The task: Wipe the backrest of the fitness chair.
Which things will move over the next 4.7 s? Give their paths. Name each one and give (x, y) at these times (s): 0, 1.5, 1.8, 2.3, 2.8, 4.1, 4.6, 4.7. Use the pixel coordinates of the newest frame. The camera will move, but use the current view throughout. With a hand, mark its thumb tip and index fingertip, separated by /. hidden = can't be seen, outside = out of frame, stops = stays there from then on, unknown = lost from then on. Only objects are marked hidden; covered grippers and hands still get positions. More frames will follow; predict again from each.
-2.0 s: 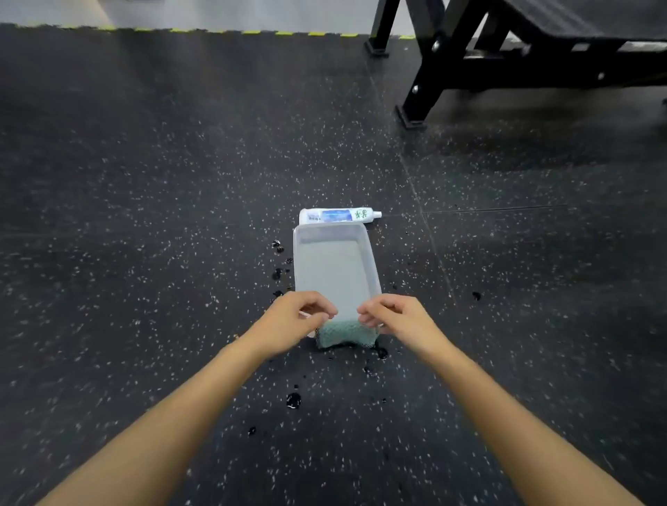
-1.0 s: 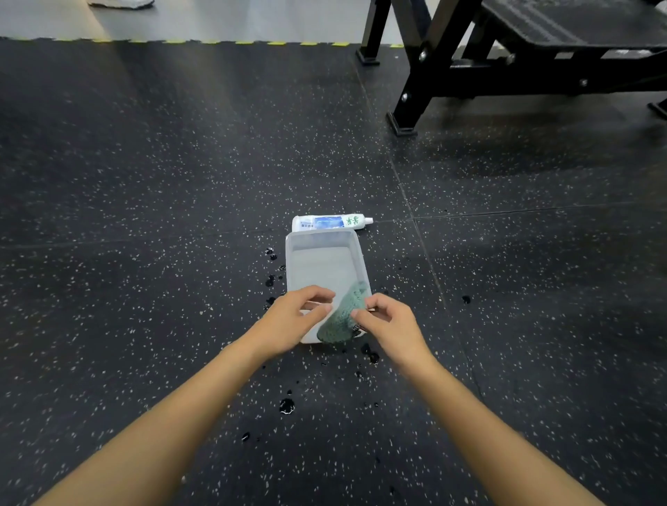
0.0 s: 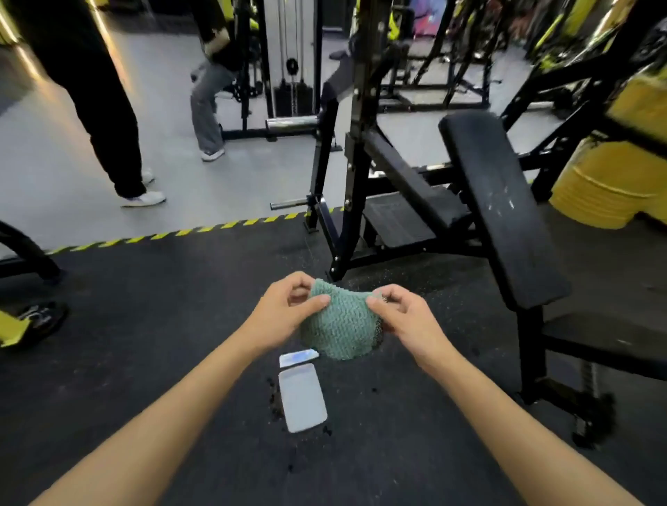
green rag: (342, 321) (602, 151) (560, 121) (504, 122) (480, 120) (464, 129) (470, 119) (463, 121)
left hand: (325, 300)/(322, 299) (583, 134)/(583, 134) (545, 110)/(542, 113) (491, 117)/(491, 117) (470, 117)/(470, 116) (458, 148)/(447, 136) stops
right hand: (367, 299)/(368, 304) (622, 139)/(610, 144) (577, 111)/(569, 116) (515, 114)/(510, 118) (485, 114)/(484, 114) (457, 139)/(454, 127) (463, 127)/(461, 118) (458, 129)/(454, 120)

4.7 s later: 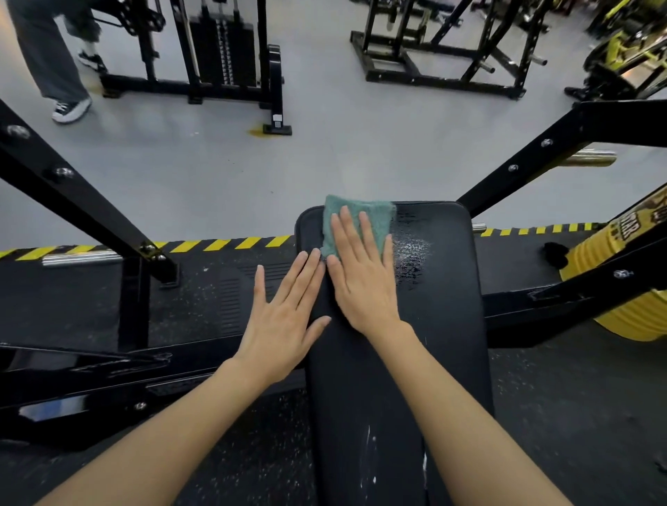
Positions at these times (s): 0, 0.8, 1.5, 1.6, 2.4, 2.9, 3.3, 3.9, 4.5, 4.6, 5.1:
green rag: (357, 231) (346, 229) (400, 224) (379, 231) (366, 258) (438, 233) (368, 300) (360, 238) (345, 245) (344, 242) (348, 319)
left hand: (326, 311)/(317, 262) (326, 310)/(316, 262) (325, 311)/(317, 262) (325, 311)/(316, 262) (325, 312)/(315, 262) (325, 311)/(317, 261) (325, 311)/(316, 262) (328, 311)/(314, 261) (329, 323)/(308, 262) (330, 323)/(307, 261) (324, 349)/(304, 277)
right hand: (335, 253)/(338, 214) (322, 255)/(326, 217) (371, 238)/(387, 206) (356, 254)/(362, 217) (344, 284)/(349, 246) (412, 241)/(429, 212) (349, 329)/(350, 290) (341, 263)/(343, 226) (328, 264)/(325, 229) (327, 259)/(323, 222) (327, 349)/(326, 310)

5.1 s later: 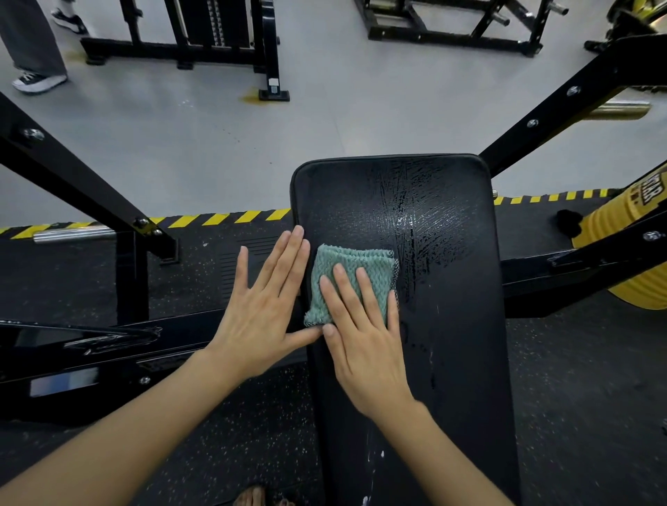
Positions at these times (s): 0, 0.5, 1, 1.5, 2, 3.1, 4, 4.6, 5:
green rag: (352, 287) (356, 291) (349, 312) (362, 382) (408, 276) (474, 245) (479, 221) (422, 322) (479, 264)
left hand: (327, 319)/(302, 242) (328, 241)/(352, 204) (331, 246)/(363, 216) (331, 245)/(363, 213) (344, 252)/(374, 218) (354, 256)/(385, 223) stops
right hand: (330, 320)/(328, 277) (332, 321)/(334, 278) (314, 335)/(326, 290) (333, 403)/(346, 360) (378, 290)/(394, 251) (448, 251)/(469, 222) (456, 233)/(474, 202) (394, 338)/(409, 300) (453, 272)/(473, 243)

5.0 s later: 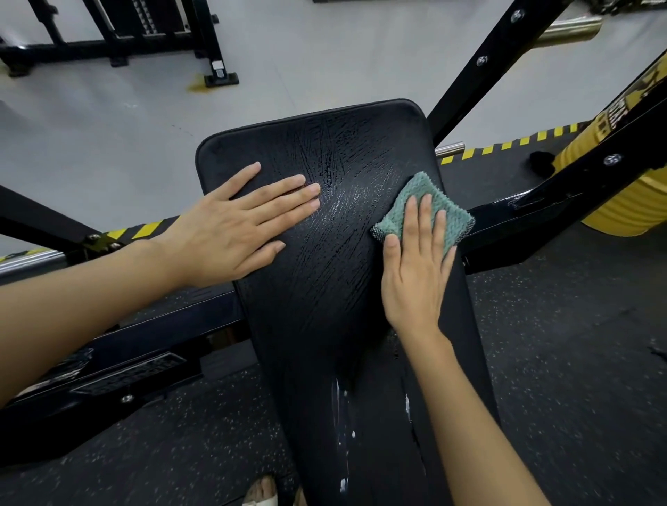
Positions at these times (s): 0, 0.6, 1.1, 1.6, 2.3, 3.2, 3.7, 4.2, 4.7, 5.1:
green rag: (423, 219) (418, 287) (415, 290) (409, 283) (299, 389) (304, 397) (423, 338) (335, 409) (447, 295) (462, 396)
left hand: (283, 234)/(312, 193) (314, 265)/(347, 231) (313, 264)/(348, 229) (313, 264)/(347, 227) (315, 264)/(348, 229) (315, 264)/(349, 228) (316, 271)/(349, 234) (344, 325)/(380, 294) stops
right hand: (395, 233)/(416, 198) (389, 304)/(411, 265) (379, 308)/(408, 269) (374, 299)/(401, 262) (243, 417)/(277, 370) (256, 411)/(299, 374) (390, 335)/(428, 312) (296, 419)/(331, 381) (419, 289)/(455, 270) (436, 388)/(470, 373)

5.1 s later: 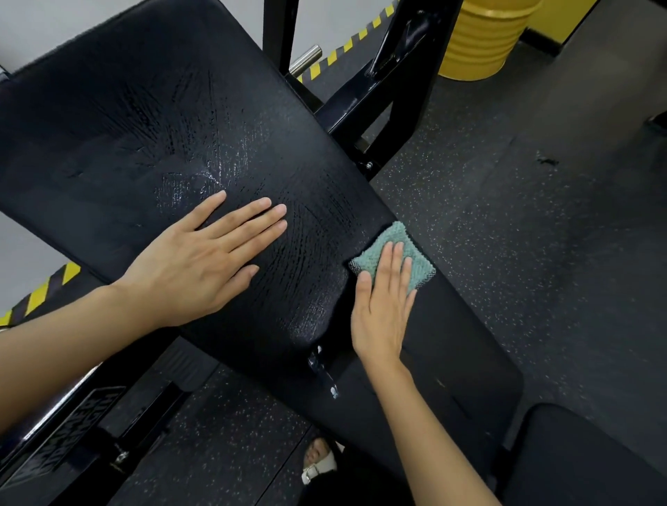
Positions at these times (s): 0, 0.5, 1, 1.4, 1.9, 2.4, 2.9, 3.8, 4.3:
green rag: (393, 264) (348, 199) (402, 266) (360, 210) (399, 278) (365, 329) (344, 320) (342, 313) (314, 331)
left hand: (255, 260)/(276, 214) (256, 264)/(277, 215) (256, 262)/(277, 215) (255, 260)/(277, 214) (255, 265)/(278, 220) (261, 273)/(289, 232) (266, 275)/(291, 230) stops
right hand: (368, 270)/(393, 242) (316, 210)/(341, 176) (369, 263)/(396, 239) (334, 229)/(349, 189) (365, 282)/(392, 255) (342, 353)/(358, 311) (320, 342)/(332, 297) (318, 341)/(326, 295) (278, 368)/(298, 314)

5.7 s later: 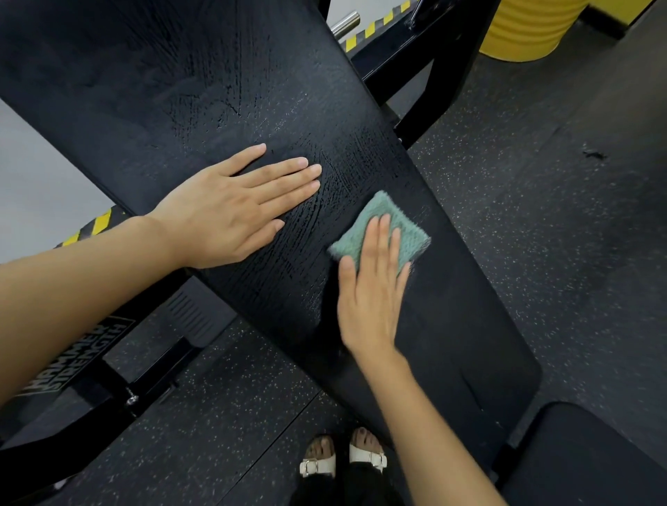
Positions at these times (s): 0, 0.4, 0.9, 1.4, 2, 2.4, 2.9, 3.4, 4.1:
green rag: (379, 239) (349, 300) (402, 275) (375, 333) (429, 252) (402, 291) (405, 214) (456, 269) (433, 326)
left hand: (282, 217)/(314, 173) (284, 217)/(314, 173) (290, 222)/(315, 177) (316, 246)/(341, 201) (338, 249)/(360, 206) stops
right hand: (351, 255)/(378, 218) (310, 326)/(341, 281) (378, 290)/(402, 254) (340, 360)/(367, 315) (407, 264)/(428, 232) (373, 317)/(393, 275) (374, 226)/(397, 192) (436, 268)/(461, 247) (411, 340)/(433, 310)

